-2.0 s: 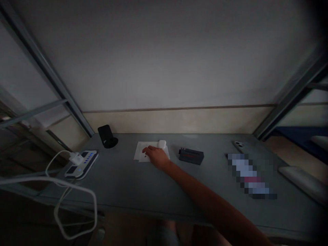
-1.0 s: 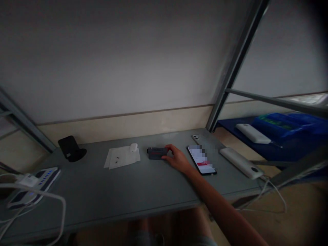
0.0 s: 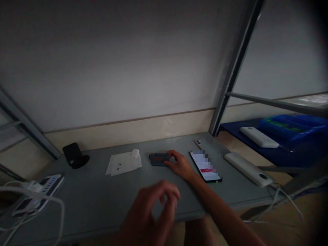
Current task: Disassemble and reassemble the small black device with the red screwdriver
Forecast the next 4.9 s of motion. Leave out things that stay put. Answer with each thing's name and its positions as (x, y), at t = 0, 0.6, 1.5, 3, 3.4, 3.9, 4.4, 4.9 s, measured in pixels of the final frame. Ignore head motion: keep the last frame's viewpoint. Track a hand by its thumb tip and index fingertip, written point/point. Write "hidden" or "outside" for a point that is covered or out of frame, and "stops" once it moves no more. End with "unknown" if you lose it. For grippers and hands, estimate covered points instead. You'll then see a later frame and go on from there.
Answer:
black device cover with red lettering: (159, 159) (161, 160) (159, 159) (156, 151) stops
black device base tray: hidden (166, 164) (165, 173) (169, 182) stops
green circuit board: hidden hidden (164, 169) (167, 176) stops
left hand: (157, 180)/(156, 173) (156, 153)/(155, 151) (153, 152)/(155, 151) (161, 168)/(164, 170) (163, 167)/(166, 168) (170, 165)/(168, 164) stops
right hand: (166, 162)/(167, 155) (165, 169)/(165, 157) (169, 174)/(171, 174) (167, 155)/(167, 157) (164, 159)/(164, 160) stops

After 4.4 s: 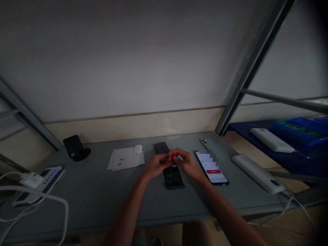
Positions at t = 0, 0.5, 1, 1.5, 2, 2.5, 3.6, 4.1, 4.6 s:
red screwdriver: (173, 158) (172, 159) (171, 157) (172, 158) (172, 158) (169, 164) (169, 169) (169, 169) (168, 167)
left hand: (175, 163)/(174, 162) (176, 164)/(173, 163) (176, 166)/(173, 160) (176, 165)/(174, 162) (175, 165)/(174, 163) (173, 175)/(170, 173) (174, 182)/(169, 178) (173, 182)/(169, 178) (172, 180)/(168, 174)
right hand: (171, 157)/(168, 157) (172, 158)/(170, 159) (171, 159)/(169, 158) (172, 157)/(169, 159) (171, 159)/(168, 158) (169, 165)/(167, 162) (167, 173)/(167, 170) (167, 173)/(168, 173) (167, 172)/(164, 171)

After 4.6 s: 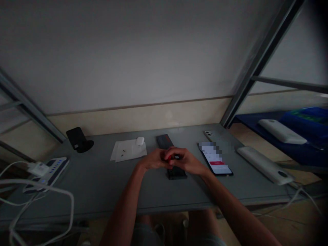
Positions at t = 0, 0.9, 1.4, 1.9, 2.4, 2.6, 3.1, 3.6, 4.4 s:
red screwdriver: (170, 157) (170, 160) (171, 162) (169, 160) (169, 159) (169, 160) (170, 161) (168, 160) (183, 146)
left hand: (174, 170)/(170, 165) (175, 173)/(172, 169) (174, 171)/(172, 168) (174, 172)/(170, 166) (174, 170)/(171, 165) (172, 169)/(169, 165) (174, 172)/(169, 167) (174, 171)/(168, 170) (173, 161)/(170, 156)
right hand: (169, 162)/(166, 161) (170, 162)/(166, 162) (169, 162)/(166, 163) (168, 162)/(165, 162) (169, 160)/(164, 159) (167, 166)/(165, 163) (168, 163)/(165, 163) (169, 160)/(163, 159) (183, 143)/(177, 143)

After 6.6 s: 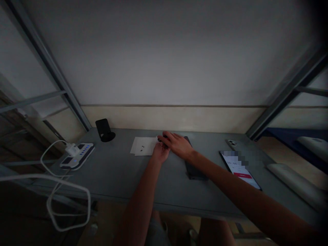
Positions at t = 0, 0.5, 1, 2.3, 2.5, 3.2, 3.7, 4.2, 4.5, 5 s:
black device base tray: (196, 171) (196, 171) (196, 171) (196, 171) (196, 171) (196, 171) (196, 171) (189, 174) (190, 174) (185, 174)
green circuit board: (163, 139) (166, 142) (190, 133) (204, 144) (202, 148) (201, 148) (203, 146) (198, 146) (197, 149) (190, 158)
left hand: (167, 141)/(168, 140) (166, 142)/(166, 141) (161, 143)/(163, 143) (162, 156)/(163, 157) (164, 156)/(164, 158) (159, 148)/(159, 148) (184, 163)/(184, 158) (171, 168)/(181, 157) (181, 173)/(187, 166) (176, 180)/(178, 162)
right hand: (167, 142)/(158, 139) (171, 143)/(163, 141) (195, 136)/(194, 130) (203, 141)/(203, 138) (202, 143)/(203, 140) (204, 144)/(205, 142) (206, 145)/(200, 140) (204, 145)/(202, 140) (205, 148)/(204, 144) (197, 166)/(195, 153)

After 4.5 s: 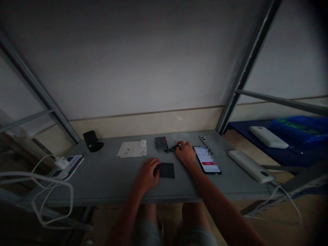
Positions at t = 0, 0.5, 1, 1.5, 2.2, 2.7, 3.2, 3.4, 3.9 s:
green circuit board: (173, 148) (166, 157) (168, 160) (163, 168) stops
left hand: (159, 170)/(163, 164) (155, 177)/(156, 162) (153, 175)/(153, 158) (153, 176)/(153, 158) (152, 177)/(154, 160) (153, 179)/(155, 161) (153, 179)/(155, 161) (154, 179)/(155, 161) (139, 153)/(142, 152)
right hand: (179, 147)/(179, 144) (172, 163)/(171, 153) (174, 166)/(172, 158) (171, 178)/(168, 166) (174, 177)/(167, 167) (175, 176)/(168, 168) (174, 176)/(167, 168) (174, 175)/(168, 168) (180, 165)/(174, 156)

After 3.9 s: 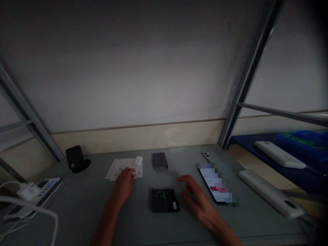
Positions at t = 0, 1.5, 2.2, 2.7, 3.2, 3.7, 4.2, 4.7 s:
red screwdriver: hidden (156, 166) (155, 170) (154, 174) (154, 173) (154, 173) (154, 176) (157, 177)
left hand: (133, 175)/(137, 173) (154, 182)/(154, 183) (154, 182)/(156, 180) (154, 185)/(155, 183) (154, 184)/(154, 184) (153, 185)/(154, 183) (153, 187)/(153, 188) (158, 192)/(155, 193)
right hand: (186, 194)/(178, 181) (157, 164)/(159, 164) (155, 170)/(155, 170) (155, 174)/(153, 175) (155, 174)/(153, 175) (154, 174)/(152, 176) stops

